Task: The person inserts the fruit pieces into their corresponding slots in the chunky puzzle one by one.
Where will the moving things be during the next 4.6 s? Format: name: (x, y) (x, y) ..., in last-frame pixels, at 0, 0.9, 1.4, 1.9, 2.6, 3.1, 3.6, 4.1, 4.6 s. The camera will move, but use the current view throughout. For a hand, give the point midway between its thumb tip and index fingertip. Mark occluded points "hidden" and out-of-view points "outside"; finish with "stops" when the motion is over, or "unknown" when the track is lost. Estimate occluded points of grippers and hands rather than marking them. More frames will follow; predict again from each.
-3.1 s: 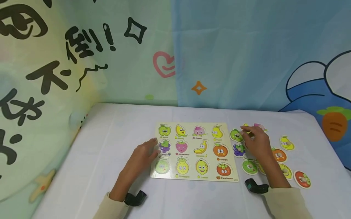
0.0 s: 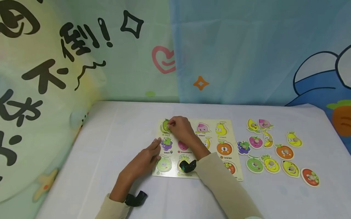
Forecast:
right hand: (175, 125) (174, 125) (175, 125) (181, 126) (211, 119) (243, 115) (265, 118) (258, 121) (258, 123)

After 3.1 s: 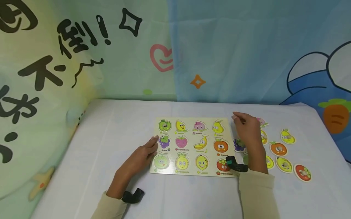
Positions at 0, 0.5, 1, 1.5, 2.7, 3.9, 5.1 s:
yellow mango puzzle piece: (249, 123) (249, 123) (247, 123) (247, 122) (212, 120) (186, 123) (180, 125)
right hand: (239, 113) (260, 116) (254, 120) (253, 121) (218, 118) (193, 123) (187, 125)

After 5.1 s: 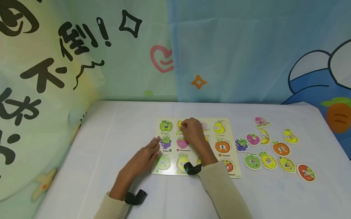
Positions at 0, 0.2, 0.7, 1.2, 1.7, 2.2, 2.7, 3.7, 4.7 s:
right hand: (187, 125) (188, 125) (187, 125) (188, 124) (196, 123) (213, 120) (237, 118) (266, 117) (267, 117)

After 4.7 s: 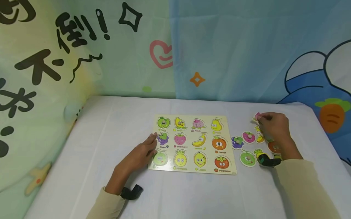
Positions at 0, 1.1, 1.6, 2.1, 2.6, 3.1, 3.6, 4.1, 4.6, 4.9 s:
pink peach puzzle piece: (257, 118) (240, 113) (228, 114) (214, 116) (205, 119) (201, 121) (198, 121) stops
right hand: (263, 116) (247, 110) (234, 111) (220, 114) (210, 118) (208, 121) (205, 121) (204, 123) stops

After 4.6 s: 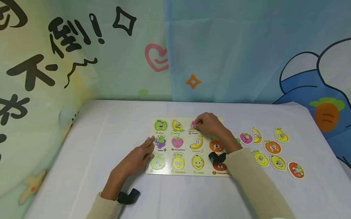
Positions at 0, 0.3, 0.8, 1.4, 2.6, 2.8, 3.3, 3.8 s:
right hand: (200, 126) (199, 126) (200, 125) (201, 125) (217, 114) (222, 117) (235, 119) (261, 122)

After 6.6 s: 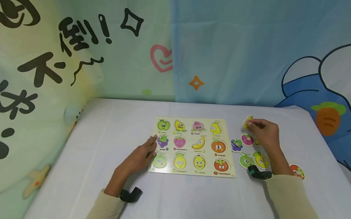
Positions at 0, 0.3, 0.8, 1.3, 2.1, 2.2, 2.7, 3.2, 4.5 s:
yellow pear puzzle piece: (248, 123) (235, 124) (224, 125) (217, 126) stops
right hand: (253, 121) (241, 122) (229, 123) (223, 125) (221, 127) (220, 126) (221, 125) (222, 125) (243, 138)

